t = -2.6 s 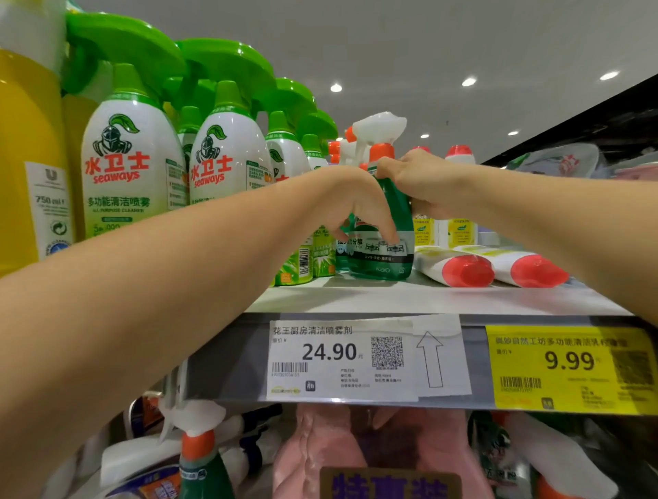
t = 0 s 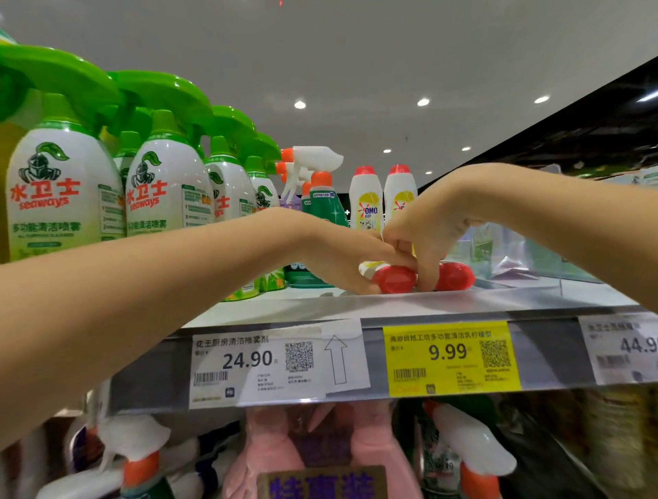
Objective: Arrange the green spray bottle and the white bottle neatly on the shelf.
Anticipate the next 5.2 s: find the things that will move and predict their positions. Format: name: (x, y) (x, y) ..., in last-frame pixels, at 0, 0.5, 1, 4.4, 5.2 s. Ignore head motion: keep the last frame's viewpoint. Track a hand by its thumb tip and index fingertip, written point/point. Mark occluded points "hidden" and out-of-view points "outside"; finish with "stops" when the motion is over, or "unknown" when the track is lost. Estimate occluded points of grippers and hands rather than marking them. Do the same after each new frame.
white OMO bottle with red cap: hidden hidden (382, 232) (374, 220) (374, 220)
white OMO bottle with red cap: (444, 276) (444, 276) (444, 276) (426, 228) (410, 219)

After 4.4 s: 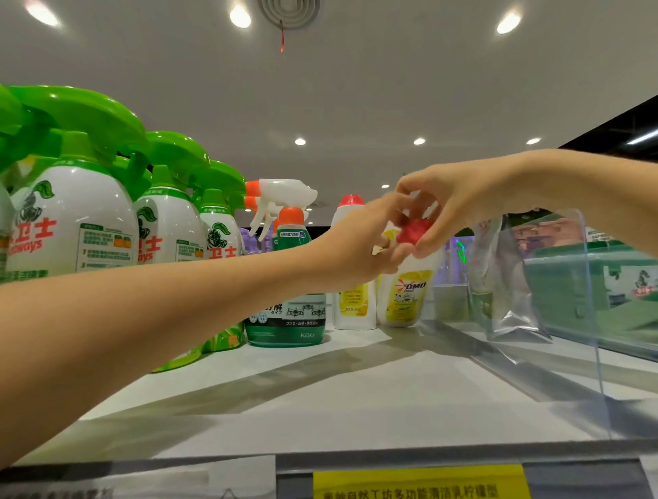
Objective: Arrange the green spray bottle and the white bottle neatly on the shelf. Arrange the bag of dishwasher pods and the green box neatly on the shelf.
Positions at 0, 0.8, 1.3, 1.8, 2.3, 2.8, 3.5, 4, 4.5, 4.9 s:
white OMO bottle with red cap: (408, 280) (396, 262) (394, 262) (398, 249) stops
silver and green dishwasher pod bag: (504, 283) (504, 283) (504, 283) (504, 283) (504, 283) (504, 283) (564, 277) (508, 277) (488, 276) (493, 271)
left hand: (411, 246)/(417, 204) (390, 339)/(390, 325) (383, 341)/(391, 320) (430, 304)/(436, 312) (573, 214)/(537, 232) unknown
right hand: (415, 260)/(396, 226) (383, 235)/(377, 195) (377, 247)/(374, 197) (391, 180)/(382, 218) (581, 161)/(519, 192) outside outside outside/(639, 131) (528, 219)/(514, 234) (529, 226)/(539, 243)

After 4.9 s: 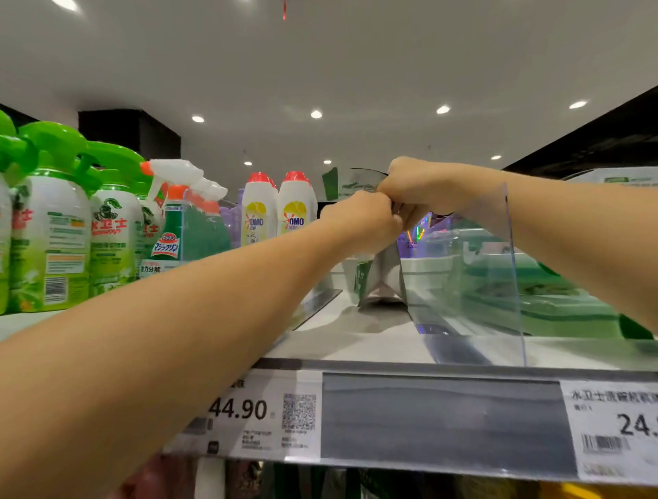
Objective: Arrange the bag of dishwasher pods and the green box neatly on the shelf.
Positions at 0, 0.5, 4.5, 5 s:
silver and green dishwasher pod bag: (372, 245) (368, 213) (373, 243) (369, 243)
left hand: (387, 216)/(381, 230) (406, 222)/(386, 212) unknown
right hand: (385, 202)/(389, 218) (395, 187)/(385, 184) (351, 287)/(358, 268) (345, 291)/(357, 268)

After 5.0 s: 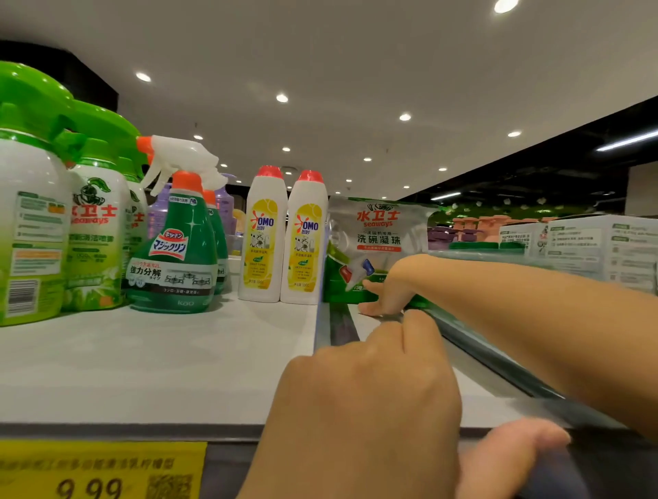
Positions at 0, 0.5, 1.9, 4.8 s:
right hand: (364, 304)/(369, 278) (399, 313)/(392, 312) (596, 311)/(547, 266) (632, 331)/(568, 294)

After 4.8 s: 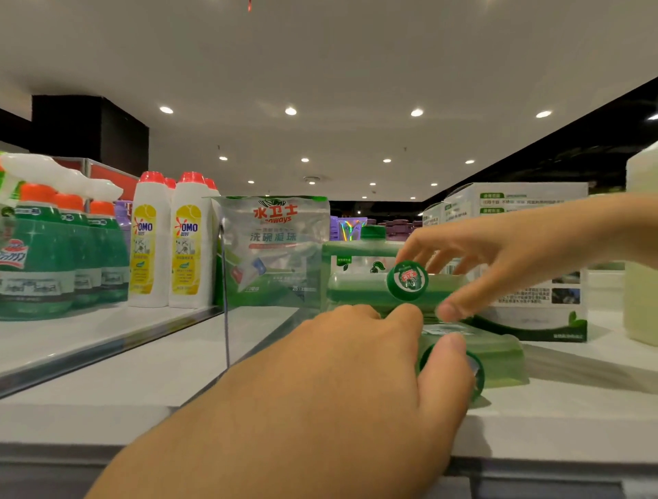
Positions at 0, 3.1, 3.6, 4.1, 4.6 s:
translucent green cleaner bottle: hidden (393, 306) (467, 340) stops
green and white box: (519, 262) (519, 262) (519, 262) (527, 256) (578, 260)
right hand: (440, 323)/(391, 282) (391, 248)/(388, 220) (459, 226)/(537, 171) (588, 184)/(572, 187) (535, 207)/(598, 153)

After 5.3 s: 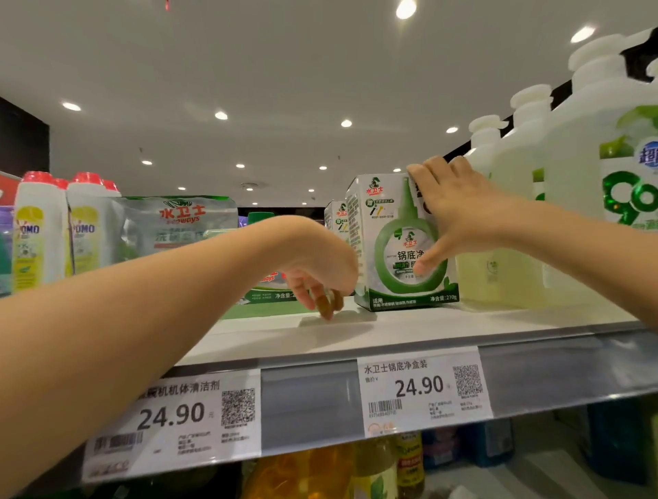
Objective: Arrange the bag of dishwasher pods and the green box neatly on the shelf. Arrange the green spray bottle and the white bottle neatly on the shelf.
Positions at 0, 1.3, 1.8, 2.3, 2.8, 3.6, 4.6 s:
green and white box: (403, 242) (373, 246) hidden hidden hidden hidden hidden
left hand: (347, 288)/(359, 280) (358, 296)/(362, 297) (444, 302)/(417, 318) outside outside outside outside
right hand: (412, 273)/(406, 168) (366, 262)/(371, 207) unknown

